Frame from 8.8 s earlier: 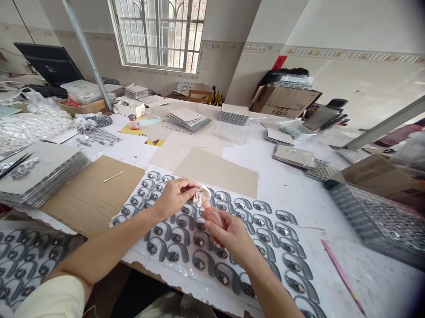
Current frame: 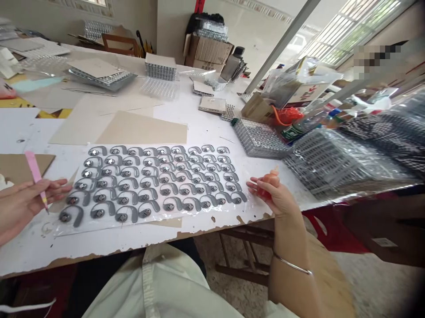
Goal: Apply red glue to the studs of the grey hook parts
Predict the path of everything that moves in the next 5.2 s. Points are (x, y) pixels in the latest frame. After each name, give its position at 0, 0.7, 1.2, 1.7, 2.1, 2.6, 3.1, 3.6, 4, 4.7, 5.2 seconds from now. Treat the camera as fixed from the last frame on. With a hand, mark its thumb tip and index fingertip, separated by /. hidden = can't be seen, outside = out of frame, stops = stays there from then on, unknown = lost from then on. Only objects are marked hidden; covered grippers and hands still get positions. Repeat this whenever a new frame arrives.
red glue squeeze bottle: (268, 185) (233, 157) (195, 126) (185, 116) (150, 126) (147, 130) (112, 166) (98, 193) (98, 194) (93, 199) (94, 199)
pink pen tool: (37, 179) (81, 155) (134, 149) (115, 169) (101, 210) (104, 224) (119, 248) (134, 249) (139, 246) stops
clear tray of grey hook parts: (159, 185) (189, 176) (184, 174) stops
left hand: (61, 176)/(63, 188) (81, 158)/(91, 162) (115, 156)/(120, 159) (99, 169)/(108, 162) (79, 196)/(89, 189) (80, 211)/(89, 203) (88, 224)/(87, 225) (87, 230)/(91, 229) (91, 231)/(93, 232) stops

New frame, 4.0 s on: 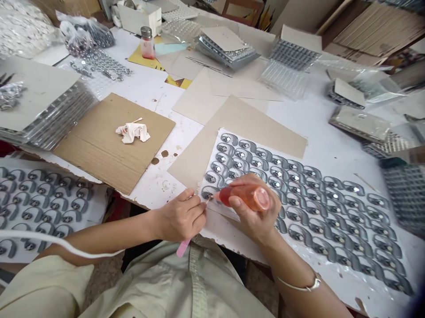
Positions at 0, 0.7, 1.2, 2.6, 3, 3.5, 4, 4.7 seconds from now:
red glue squeeze bottle: (244, 197) (239, 200) (239, 200) (242, 200) (242, 203) (241, 205) (244, 205) (243, 230)
right hand: (227, 195)/(233, 188) (223, 195)/(226, 196) (224, 196)/(227, 195) (226, 196)/(231, 192) (226, 198)/(233, 193) (225, 199)/(233, 194) (231, 201)/(239, 195) (227, 220)/(242, 212)

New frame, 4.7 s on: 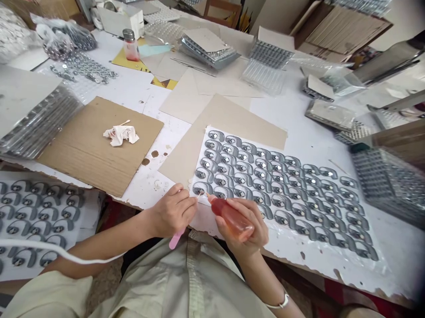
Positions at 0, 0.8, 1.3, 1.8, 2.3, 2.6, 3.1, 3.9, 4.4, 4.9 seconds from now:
red glue squeeze bottle: (231, 218) (228, 220) (226, 223) (224, 227) (223, 228) (223, 229) (225, 229) (223, 227) (230, 226) (305, 192)
pink pen tool: (183, 224) (183, 225) (183, 225) (183, 225) (183, 225) (182, 224) (180, 215) (179, 211) (178, 211) (174, 191)
left hand: (194, 206)/(196, 208) (195, 206)/(197, 209) (195, 207)/(197, 209) (195, 208)/(197, 210) (194, 207)/(197, 209) (195, 206)/(197, 210) (194, 203)/(196, 206) (195, 202)/(195, 202) (195, 202)/(195, 203) (195, 194)/(193, 193)
right hand: (217, 211)/(229, 202) (215, 212)/(226, 202) (213, 215)/(224, 206) (212, 219)/(222, 209) (214, 222)/(222, 212) (214, 224)/(221, 212) (213, 222)/(221, 213) (213, 219)/(219, 211) (216, 219)/(227, 211) (310, 185)/(289, 177)

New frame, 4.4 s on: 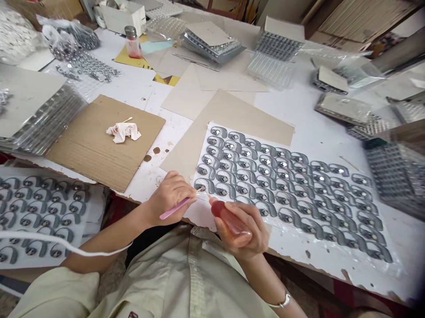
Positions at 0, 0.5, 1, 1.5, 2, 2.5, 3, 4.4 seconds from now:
red glue squeeze bottle: (230, 222) (309, 188) (247, 172) (234, 169) (231, 169) (229, 170) (231, 170) (238, 177)
pink pen tool: (179, 206) (174, 186) (187, 196) (187, 197) (187, 199) (187, 198) (187, 197) (185, 195)
left hand: (196, 198)/(196, 198) (195, 190)/(194, 189) (199, 183)/(200, 184) (199, 181)/(197, 186) (198, 182)/(196, 188) stops
right hand: (217, 215)/(227, 207) (314, 180)/(293, 172) (232, 169)/(242, 162) (223, 162)/(226, 167) (218, 162)/(221, 167) (216, 165)/(222, 166) (219, 163)/(224, 165) (227, 172)/(233, 169)

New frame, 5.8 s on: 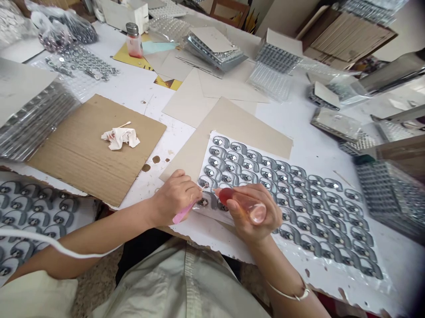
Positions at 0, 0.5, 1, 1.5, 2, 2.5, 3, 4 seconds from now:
red glue squeeze bottle: (242, 204) (240, 204) (239, 204) (238, 203) (240, 203) (237, 203) (235, 203) (323, 166)
pink pen tool: (187, 208) (186, 206) (184, 194) (197, 166) (191, 165) (191, 165) (190, 164) (194, 160)
left hand: (198, 194)/(198, 200) (200, 193)/(199, 197) (199, 191)/(198, 194) (204, 183)/(202, 181) (202, 182)/(200, 180) (202, 181)/(199, 180) (202, 181)/(200, 180) (208, 180)/(204, 175)
right hand: (226, 197)/(237, 193) (226, 197)/(236, 194) (226, 196)/(233, 193) (226, 196)/(234, 193) (227, 197)/(235, 192) (224, 198)/(233, 193) (222, 198)/(232, 191) (359, 153)/(310, 159)

